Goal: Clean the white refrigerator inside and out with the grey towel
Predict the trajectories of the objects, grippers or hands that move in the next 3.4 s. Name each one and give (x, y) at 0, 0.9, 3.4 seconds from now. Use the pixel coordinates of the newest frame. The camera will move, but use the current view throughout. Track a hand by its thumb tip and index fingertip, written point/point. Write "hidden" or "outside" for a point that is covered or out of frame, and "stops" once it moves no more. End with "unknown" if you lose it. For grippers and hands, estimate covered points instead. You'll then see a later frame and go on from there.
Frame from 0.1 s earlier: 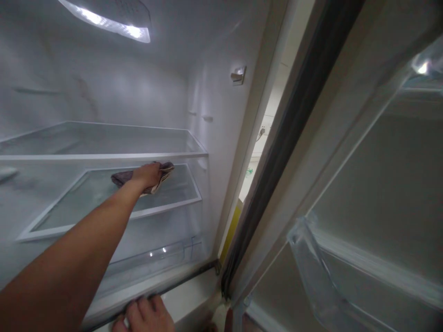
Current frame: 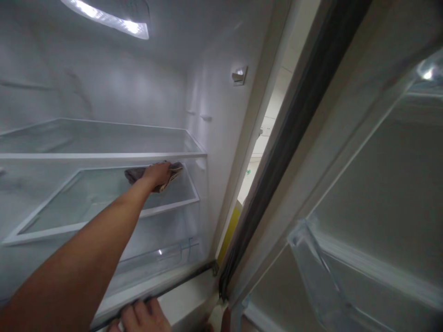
right hand: outside/(109, 320) outside/(118, 331) outside/(122, 331)

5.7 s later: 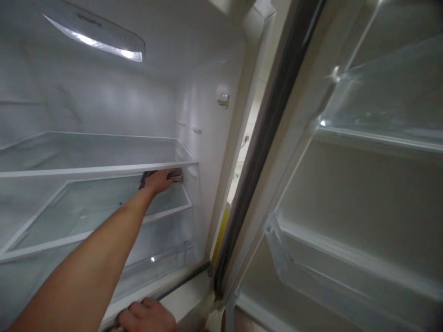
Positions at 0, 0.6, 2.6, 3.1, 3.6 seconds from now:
grey patterned towel: (162, 179) (68, 216) (84, 192) (124, 183) (163, 183)
left hand: (174, 180)/(175, 171) (92, 217)/(91, 204) (97, 193)/(92, 186) (136, 181)/(135, 177) (176, 187)/(178, 178)

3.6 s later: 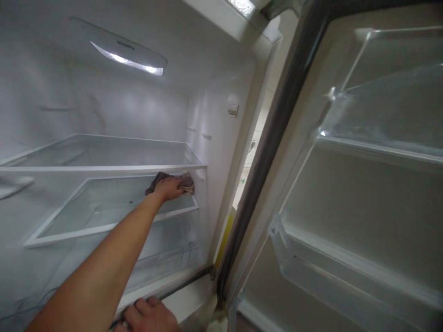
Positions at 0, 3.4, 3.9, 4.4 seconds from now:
grey patterned towel: (172, 184) (158, 159) (186, 171) (173, 209)
left hand: (183, 189)/(185, 180) (167, 156)/(151, 150) (195, 164)/(192, 159) (180, 207)/(182, 202)

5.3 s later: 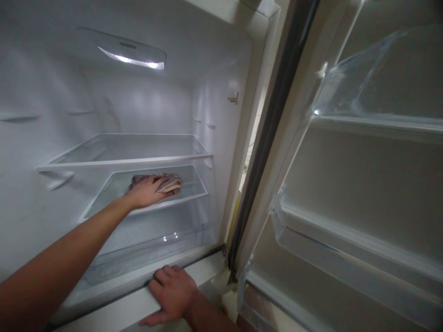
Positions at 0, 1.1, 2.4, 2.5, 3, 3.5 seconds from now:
right hand: outside/(155, 288) (151, 323)/(148, 294) (149, 324)/(157, 291) (148, 324)/(155, 290) (151, 300)/(164, 270) (152, 302)/(159, 277)

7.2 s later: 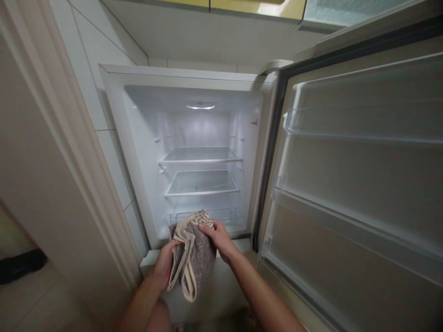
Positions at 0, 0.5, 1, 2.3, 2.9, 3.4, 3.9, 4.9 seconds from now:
grey patterned towel: (193, 253) (195, 264) (190, 270) (191, 265) (198, 273) (197, 270) (195, 277) (187, 289)
left hand: (185, 237)/(195, 235) (191, 244)/(183, 238) (181, 244)/(188, 241) (185, 248)/(189, 245) (189, 251)/(195, 243) (190, 246)/(194, 243) unknown
right hand: (201, 223)/(199, 222) (210, 222)/(208, 228) (189, 252)/(192, 242) (195, 251)/(190, 244) (196, 252)/(192, 252) (200, 255)/(196, 256) (201, 248)/(188, 245) (196, 249)/(191, 248)

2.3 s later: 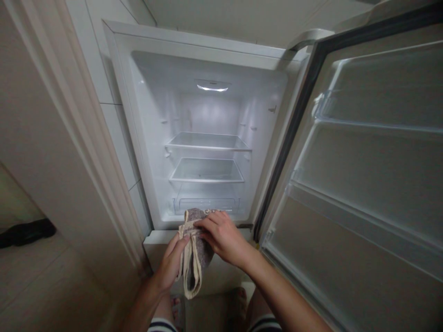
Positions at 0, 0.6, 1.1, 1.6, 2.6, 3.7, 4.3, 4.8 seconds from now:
grey patterned towel: (195, 249) (201, 257) (200, 254) (198, 260) (190, 270) (200, 262) (203, 261) (188, 237)
right hand: (199, 236)/(195, 229) (201, 237)/(197, 237) (204, 240)/(200, 241) (205, 234)/(192, 230) (201, 234)/(196, 232) (210, 233)/(205, 226) (212, 233)/(207, 228) (214, 229)/(218, 199)

